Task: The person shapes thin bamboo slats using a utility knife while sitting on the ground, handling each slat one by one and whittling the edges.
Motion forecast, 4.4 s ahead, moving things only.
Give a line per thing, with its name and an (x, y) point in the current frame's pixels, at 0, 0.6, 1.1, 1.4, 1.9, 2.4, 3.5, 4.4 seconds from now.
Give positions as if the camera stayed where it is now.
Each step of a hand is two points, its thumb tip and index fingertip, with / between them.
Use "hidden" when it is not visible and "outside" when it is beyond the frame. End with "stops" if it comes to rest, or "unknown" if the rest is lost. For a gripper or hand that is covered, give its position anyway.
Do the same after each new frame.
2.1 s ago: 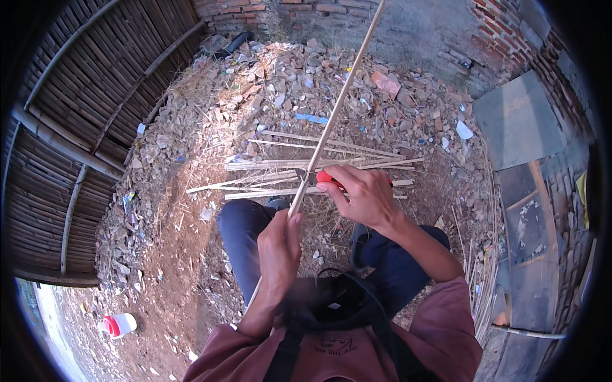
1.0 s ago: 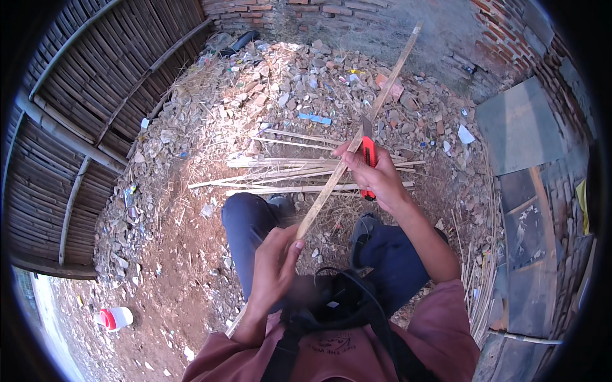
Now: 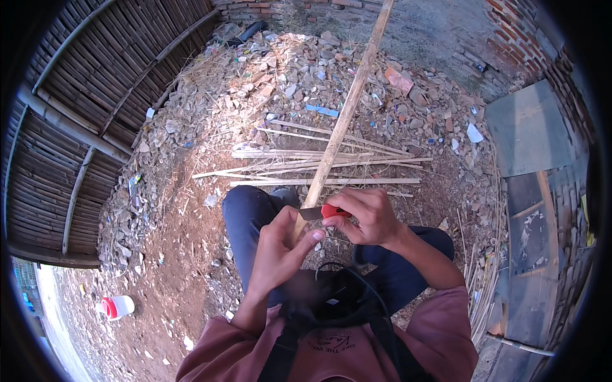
long bamboo slat: (337, 137) (337, 139) (330, 135) (327, 133) (324, 129) (343, 134) (338, 131) (332, 129)
red utility knife: (332, 211) (329, 212) (328, 209) (328, 204) (328, 201) (367, 151) (337, 201) (329, 206)
left hand: (320, 232)/(306, 226) (322, 222)/(308, 218) (320, 218)/(311, 215) (320, 214)/(314, 213) (317, 213)/(308, 216) (322, 227)/(311, 235) (328, 222)/(314, 212) (324, 216)/(318, 207)
right hand: (322, 225)/(331, 208) (322, 222)/(325, 209) (321, 218)/(324, 204) (320, 214)/(325, 199) (321, 210)/(326, 197) (354, 159)/(362, 149) (325, 213)/(334, 198) (320, 217)/(326, 201)

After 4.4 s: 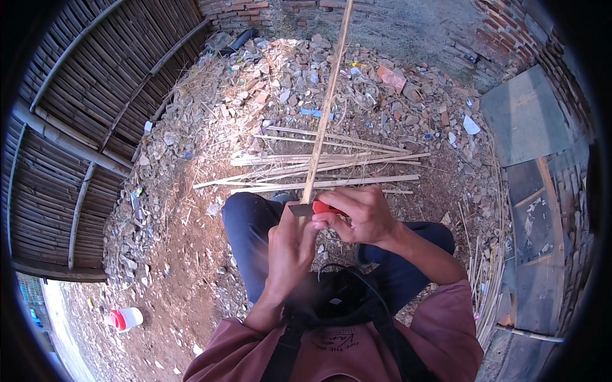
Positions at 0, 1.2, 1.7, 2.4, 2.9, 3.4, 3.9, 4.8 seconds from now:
long bamboo slat: (321, 132) (318, 135) (319, 134) (321, 133) (322, 132) (331, 137) (333, 135) (317, 131)
red utility knife: (323, 207) (321, 212) (322, 209) (325, 200) (325, 199) (345, 172) (352, 160) (417, 90)
left hand: (320, 217)/(313, 209) (329, 227)/(328, 219) (329, 220)/(326, 221) (327, 213)/(314, 216) (328, 214)/(313, 212) (326, 223)/(311, 228) (318, 229)/(305, 237) (293, 229)/(281, 242)
right hand: (315, 219)/(320, 203) (315, 224)/(317, 208) (317, 219)/(320, 207) (323, 210)/(324, 197) (320, 206)/(325, 194) (331, 182)/(340, 170) (343, 164)/(346, 153) (406, 73)/(398, 73)

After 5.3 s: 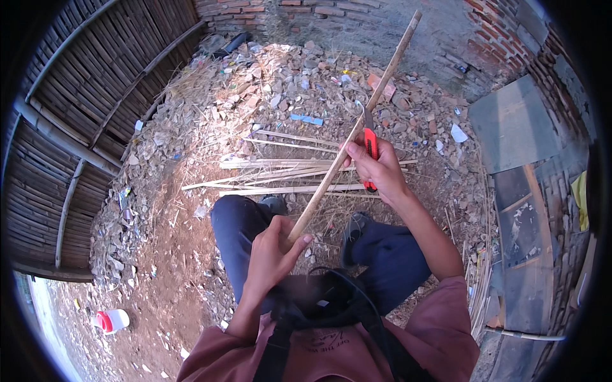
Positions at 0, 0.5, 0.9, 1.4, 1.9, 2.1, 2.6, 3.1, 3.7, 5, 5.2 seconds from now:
long bamboo slat: (343, 153) (350, 144) (357, 145) (331, 134) (320, 135) (323, 135) (319, 136) (321, 137) (329, 134) (340, 142) (321, 139)
red utility knife: (370, 148) (380, 144) (392, 138) (337, 184) (319, 196) (317, 201) (315, 201) (317, 199) (321, 191) (377, 139) (343, 173)
left hand: (306, 233)/(293, 232) (317, 222)/(318, 213) (314, 233)/(313, 226) (315, 215)/(314, 208) (312, 210)/(304, 205) (314, 214)/(308, 195) (313, 215)/(306, 196) (311, 211)/(303, 218) (311, 205)/(304, 194) (306, 229)/(304, 217) (306, 220)/(302, 211)
right hand: (349, 144)/(342, 148) (355, 145)/(347, 138) (367, 136)/(357, 126) (331, 189)/(335, 173) (315, 207)/(317, 187) (316, 209)/(315, 191) (316, 211)/(312, 192) (313, 211)/(316, 191) (318, 201)/(320, 182) (366, 141)/(370, 132) (338, 174)/(344, 161)

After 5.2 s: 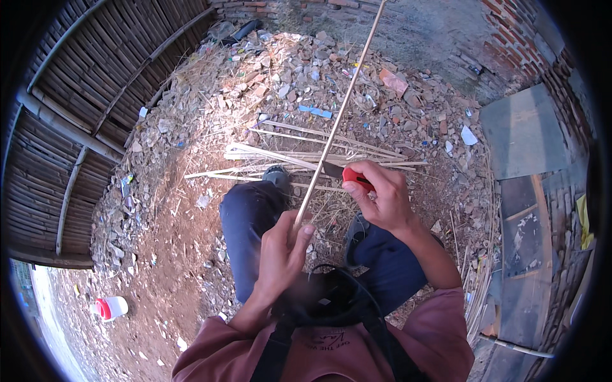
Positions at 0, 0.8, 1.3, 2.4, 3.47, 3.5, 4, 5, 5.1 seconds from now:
long bamboo slat: (331, 138) (333, 131) (333, 131) (337, 130) (347, 138) (348, 137) (347, 130) (336, 129) (336, 129)
red utility knife: (353, 177) (326, 202) (326, 202) (327, 199) (332, 192) (331, 192) (330, 192) (333, 192) (330, 196)
left hand: (311, 224)/(307, 213) (322, 214)/(314, 208) (320, 213)/(314, 205) (322, 209)/(316, 205) (325, 203)/(313, 205) (326, 202)/(314, 204) (326, 203)/(316, 204) (318, 214)/(315, 212) (322, 213)/(316, 208)
right hand: (348, 178)/(355, 164) (324, 212)/(325, 194) (324, 211)/(327, 195) (318, 212)/(329, 198) (326, 200)/(334, 192) (326, 199)/(334, 191) (325, 198)/(334, 189) stops

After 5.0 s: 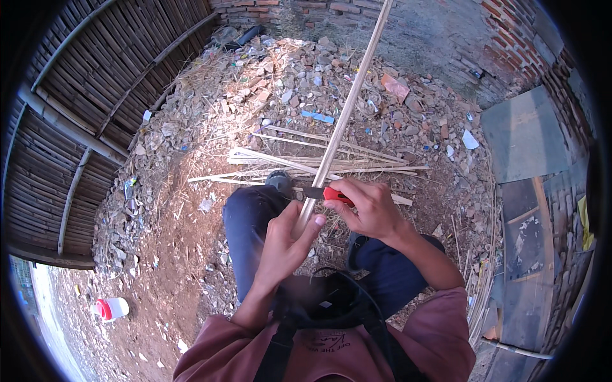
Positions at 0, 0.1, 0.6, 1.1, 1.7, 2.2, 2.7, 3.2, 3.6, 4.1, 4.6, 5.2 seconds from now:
red utility knife: (335, 195) (331, 199) (331, 198) (333, 193) (356, 166) (348, 180) (345, 193) (337, 202) (333, 207) (331, 207) (334, 200) (345, 187)
left hand: (319, 216)/(317, 215) (323, 216)/(318, 210) (325, 209)/(314, 210) (328, 204)/(310, 217) (323, 211)/(306, 224) (309, 211)/(319, 211) (318, 216)/(317, 196) (329, 216)/(323, 202) (331, 220)/(323, 193) (331, 220)/(325, 197) (330, 214)/(329, 206) (327, 222)/(317, 199)
right hand: (327, 204)/(333, 189) (327, 206)/(331, 192) (325, 206)/(334, 196) (328, 202)/(336, 192) (348, 175)/(355, 165) (340, 185)/(346, 170) (334, 202)/(341, 189) (328, 213)/(334, 198) (325, 214)/(330, 203) (326, 214)/(328, 200) (330, 208)/(333, 195) (334, 195)/(344, 184)

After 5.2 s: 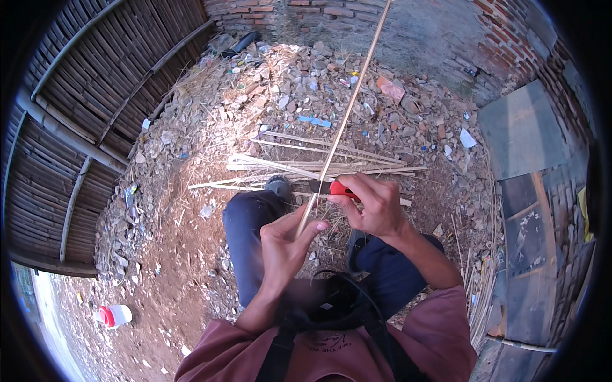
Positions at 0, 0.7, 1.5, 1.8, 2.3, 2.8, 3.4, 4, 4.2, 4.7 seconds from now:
long bamboo slat: (338, 138) (341, 146) (349, 152) (351, 157) (322, 153) (325, 145) (343, 142) (332, 145) (332, 145) (327, 146)
red utility knife: (340, 189) (366, 146) (393, 95) (400, 90) (415, 169) (377, 151) (328, 220) (325, 223) (325, 220) (322, 226)
left hand: (325, 224)/(314, 202) (314, 243)/(307, 226) (302, 253)/(300, 242) (300, 256)/(300, 248) (287, 252)/(284, 236) (298, 240)/(290, 216) (320, 243)/(310, 219) (323, 236)/(310, 212) (322, 235)/(308, 217) (319, 238)/(308, 207)
right hand: (330, 197)/(340, 186) (355, 151)/(362, 145) (388, 97)/(388, 96) (396, 88)/(395, 88) (402, 180)/(411, 179) (378, 155)/(371, 168) (319, 232)/(323, 216) (320, 233)/(321, 216) (319, 232)/(320, 214) (318, 234)/(318, 220)

